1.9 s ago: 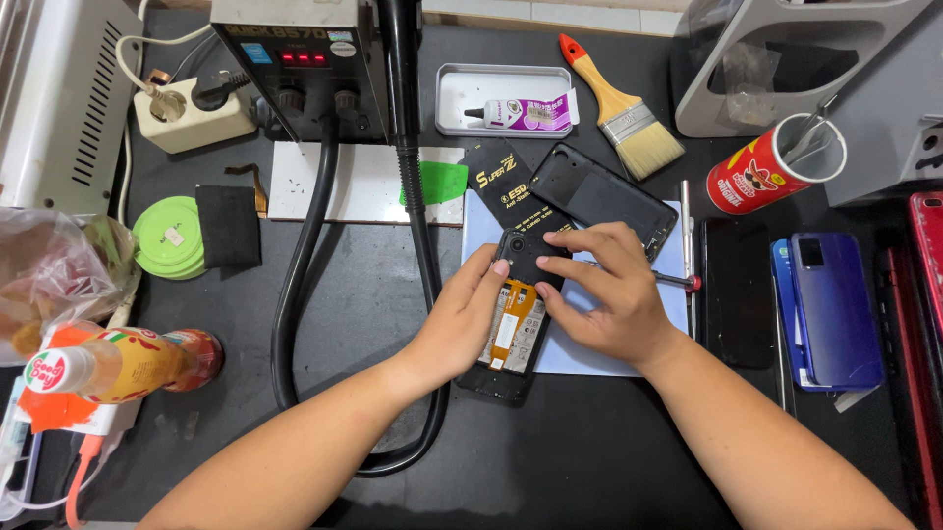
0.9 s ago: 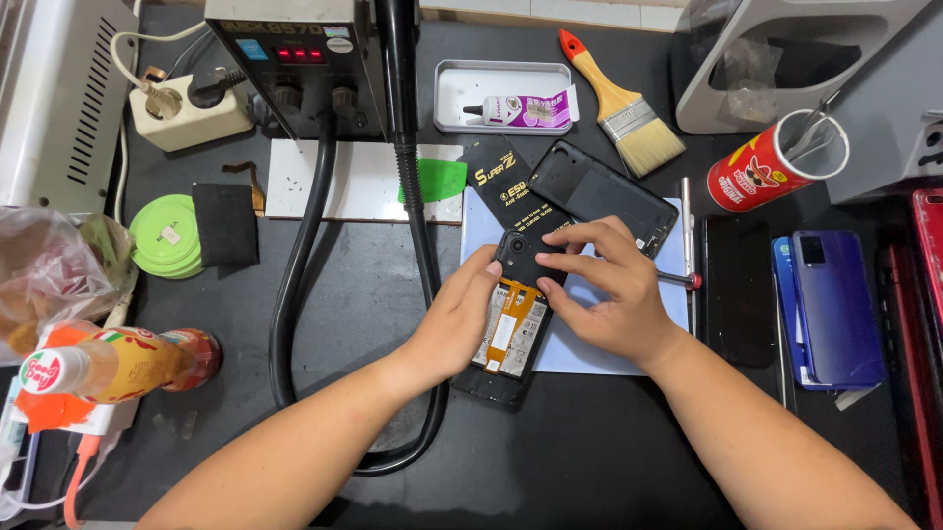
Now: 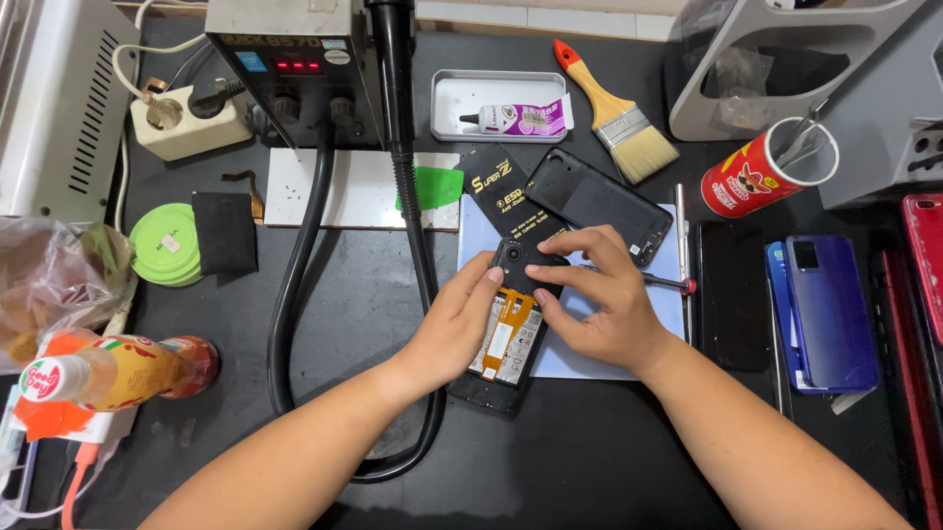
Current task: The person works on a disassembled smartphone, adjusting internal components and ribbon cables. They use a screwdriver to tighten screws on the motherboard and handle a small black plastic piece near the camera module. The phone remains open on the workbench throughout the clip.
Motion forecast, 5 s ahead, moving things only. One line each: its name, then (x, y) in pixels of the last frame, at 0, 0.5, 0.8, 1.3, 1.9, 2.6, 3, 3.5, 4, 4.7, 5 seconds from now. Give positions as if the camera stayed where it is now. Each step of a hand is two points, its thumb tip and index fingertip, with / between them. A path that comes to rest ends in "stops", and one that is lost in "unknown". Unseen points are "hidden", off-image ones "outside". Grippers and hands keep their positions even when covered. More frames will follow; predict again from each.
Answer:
opened black smartphone with orange ribbon cable: (508, 327) (521, 349) (522, 349) (521, 344) (521, 346) (519, 334) (518, 328) (518, 317) (515, 326) (520, 360) (520, 359)
left hand: (497, 274)/(520, 276) (529, 298)/(535, 305) (529, 300)/(531, 311) (524, 293)/(529, 302) (530, 296)/(536, 300) (512, 271)/(521, 290) (510, 276)/(522, 286) (502, 269)/(521, 274) (495, 268)/(526, 278) (529, 308)/(526, 328) (526, 308)/(528, 328)
right hand: (542, 297)/(533, 272) (551, 274)/(541, 277) (548, 280)/(542, 285) (555, 272)/(538, 276) (557, 273)/(544, 281) (538, 295)/(531, 258) (538, 293)/(533, 249) (551, 282)/(537, 269) (570, 267)/(545, 275) (549, 289)/(546, 299) (548, 286)/(548, 300)

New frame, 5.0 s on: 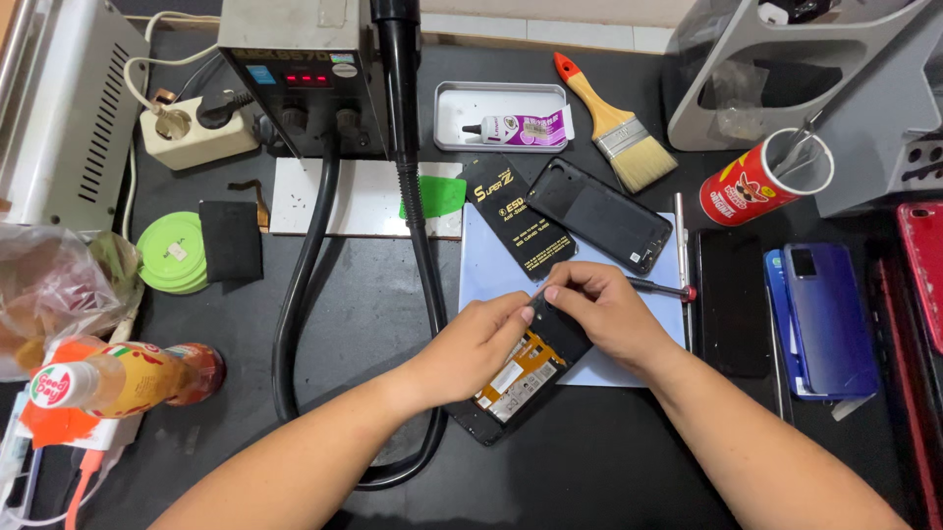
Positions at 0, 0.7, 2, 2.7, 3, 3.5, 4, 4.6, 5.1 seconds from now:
opened black smartphone with orange ribbon cable: (522, 365) (528, 309) (567, 337) (542, 300) (564, 342) (568, 353) (571, 340) (564, 335) (559, 332)
left hand: (528, 314)/(529, 334) (490, 271)/(510, 268) (549, 369)/(522, 262) (572, 364)/(521, 257) (552, 378)/(566, 301) (565, 398)/(591, 309) (562, 384)/(579, 300) (556, 379)/(569, 301) (550, 374)/(563, 298)
right hand: (549, 293)/(549, 307) (564, 272)/(553, 241) (589, 388)/(570, 308) (555, 412)/(570, 331) (682, 309)/(724, 265) (613, 339)/(639, 288) (593, 382)/(589, 294) (586, 378)/(587, 293) (582, 375)/(585, 294)

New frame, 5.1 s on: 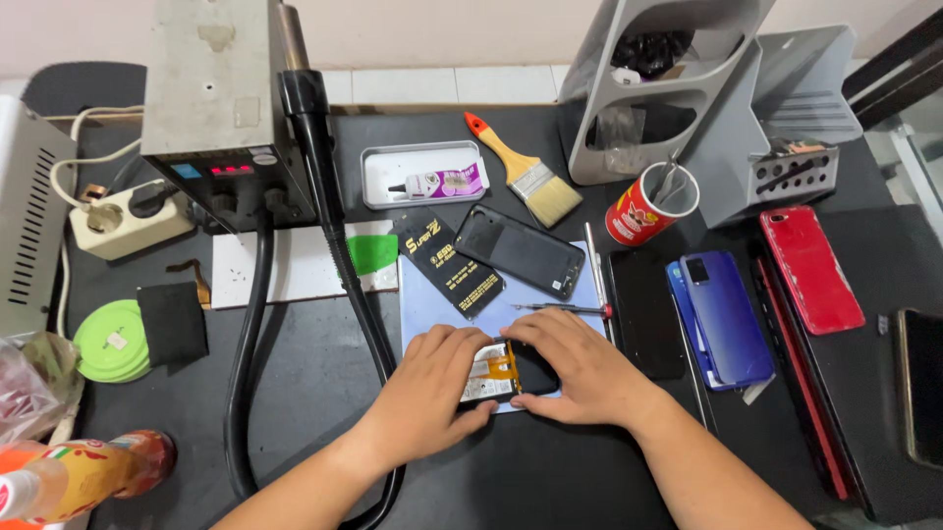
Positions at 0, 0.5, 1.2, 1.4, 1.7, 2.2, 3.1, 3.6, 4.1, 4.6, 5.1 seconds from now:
left hand: (488, 409)/(489, 339) (486, 407)/(493, 352) (484, 400)/(491, 347) (484, 401)/(500, 346) (486, 400)/(498, 348) (480, 409)/(489, 355) (484, 405)/(492, 352) (491, 404)/(499, 354) (491, 403)/(498, 355) (490, 403)/(496, 355) (494, 398)/(498, 342)
right hand: (518, 405)/(508, 332) (523, 377)/(522, 322) (521, 393)/(515, 346) (520, 398)/(513, 347) (520, 395)/(516, 343) (518, 393)/(512, 344) (523, 386)/(518, 338) (525, 388)/(521, 338) stops

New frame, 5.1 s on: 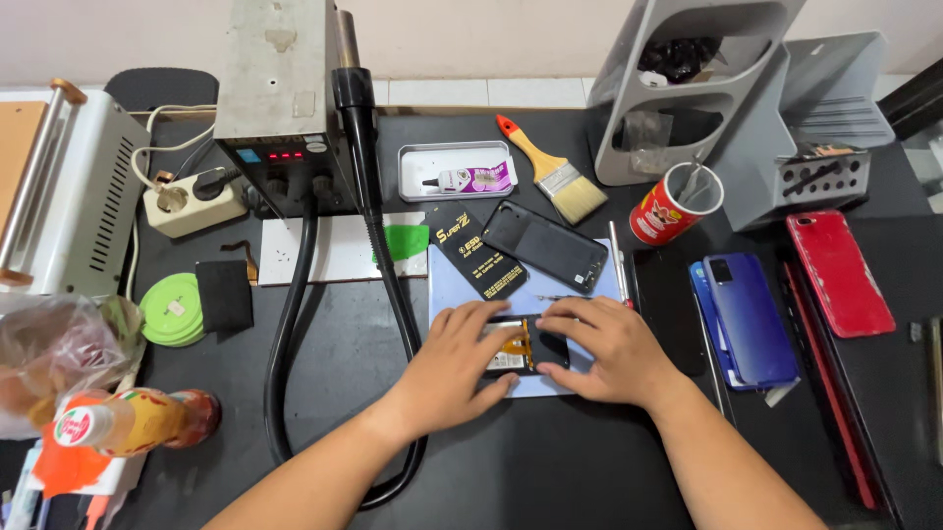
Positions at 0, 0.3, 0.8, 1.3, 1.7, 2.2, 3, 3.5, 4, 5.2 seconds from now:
opened black smartphone with orange ribbon cable: (507, 346) (506, 348) (510, 354) (505, 356) (500, 358) (501, 358) (487, 350) (492, 352) stops
left hand: (512, 381)/(517, 328) (507, 384)/(513, 309) (509, 392)/(509, 321) (512, 336)/(515, 310) (491, 313)/(505, 318) (483, 309)/(504, 318) (469, 299)/(494, 308) (476, 301)/(498, 304) (477, 299)/(499, 301) (479, 309)/(497, 301)
right hand: (543, 368)/(545, 325) (552, 359)/(555, 316) (578, 329)/(599, 289) (528, 337)/(535, 291) (535, 327)/(522, 324) (535, 325)/(525, 328) (529, 325)/(523, 298) (531, 330)/(525, 297) (526, 326)/(524, 298) (530, 327)/(521, 327)

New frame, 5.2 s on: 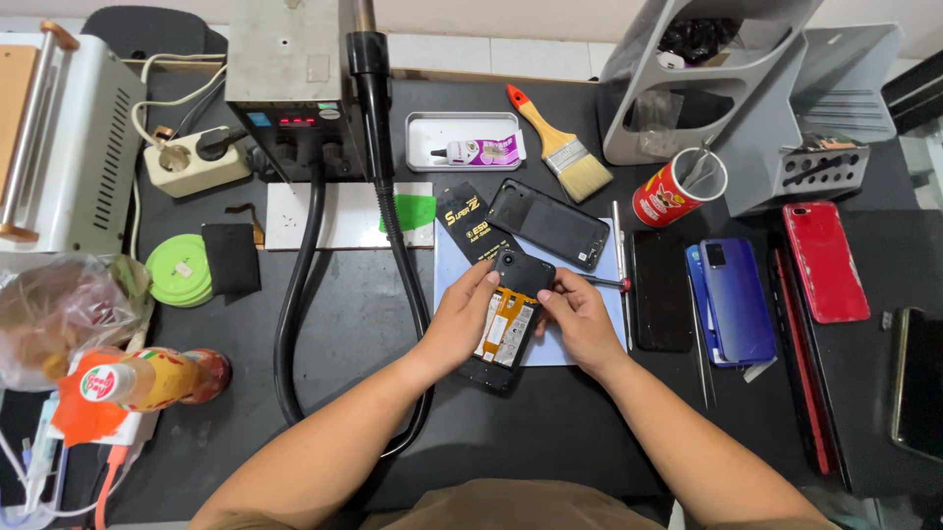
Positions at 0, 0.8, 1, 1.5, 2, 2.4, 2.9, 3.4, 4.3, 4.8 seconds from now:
opened black smartphone with orange ribbon cable: (507, 321) (500, 312) (497, 304) (502, 304) (501, 305) (480, 287) (514, 261) (530, 317) (533, 323) (533, 326)
precision screwdriver with red cap: (594, 280) (594, 280) (594, 280) (594, 280) (594, 280) (594, 280) (594, 280) (594, 280) (594, 280) (568, 272)
left hand: (495, 275)/(511, 267) (480, 264)/(486, 253) (469, 260)/(491, 253) (477, 263)/(501, 261) (478, 263)/(498, 268) (448, 246)/(476, 249) (470, 264)/(479, 245) (489, 280)/(467, 240) (498, 355)/(501, 297) (499, 359)/(501, 299)
right hand: (542, 294)/(533, 293) (576, 271)/(578, 242) (635, 236)/(635, 213) (532, 278)/(530, 263) (528, 285)/(529, 289) (584, 260)/(573, 263) (518, 327)/(557, 239) (548, 364)/(539, 299) (556, 349)/(542, 298) (577, 280)/(579, 268)

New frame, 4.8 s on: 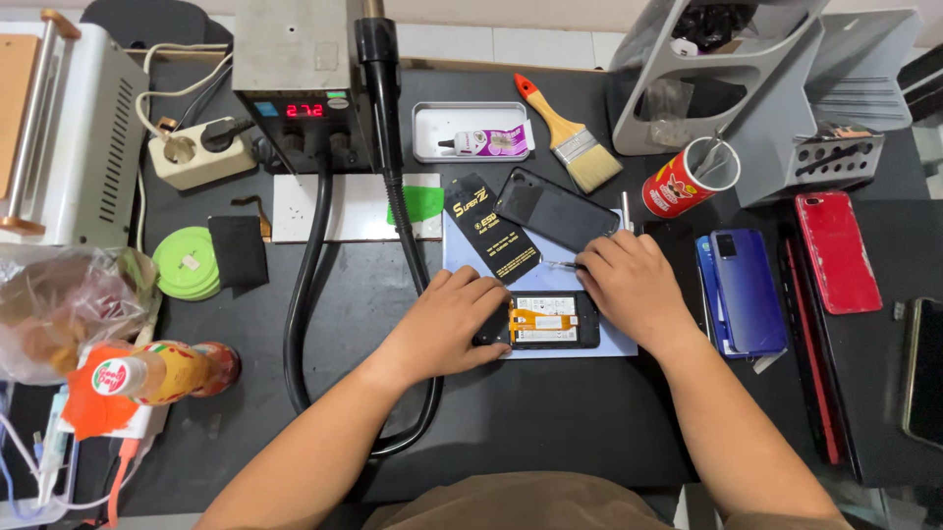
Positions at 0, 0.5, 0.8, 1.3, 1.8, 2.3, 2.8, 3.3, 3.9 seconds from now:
precision screwdriver with red cap: (573, 266) (550, 293) (550, 299) (555, 265) (565, 271) (563, 276) (568, 270) (576, 270) (575, 268)
left hand: (501, 353)/(504, 293) (503, 301)/(498, 273) (497, 293)/(494, 282) (495, 286)/(493, 279) (501, 293)/(496, 288) (502, 301)/(493, 292) (497, 294)/(489, 284) stops
right hand: (581, 275)/(583, 263) (552, 290)/(540, 280) (547, 302)/(545, 284) (547, 272)/(554, 234) (548, 283)/(594, 236) (545, 288)/(588, 246) (555, 281)/(604, 239) (562, 276)/(612, 247) (563, 275)/(606, 242)

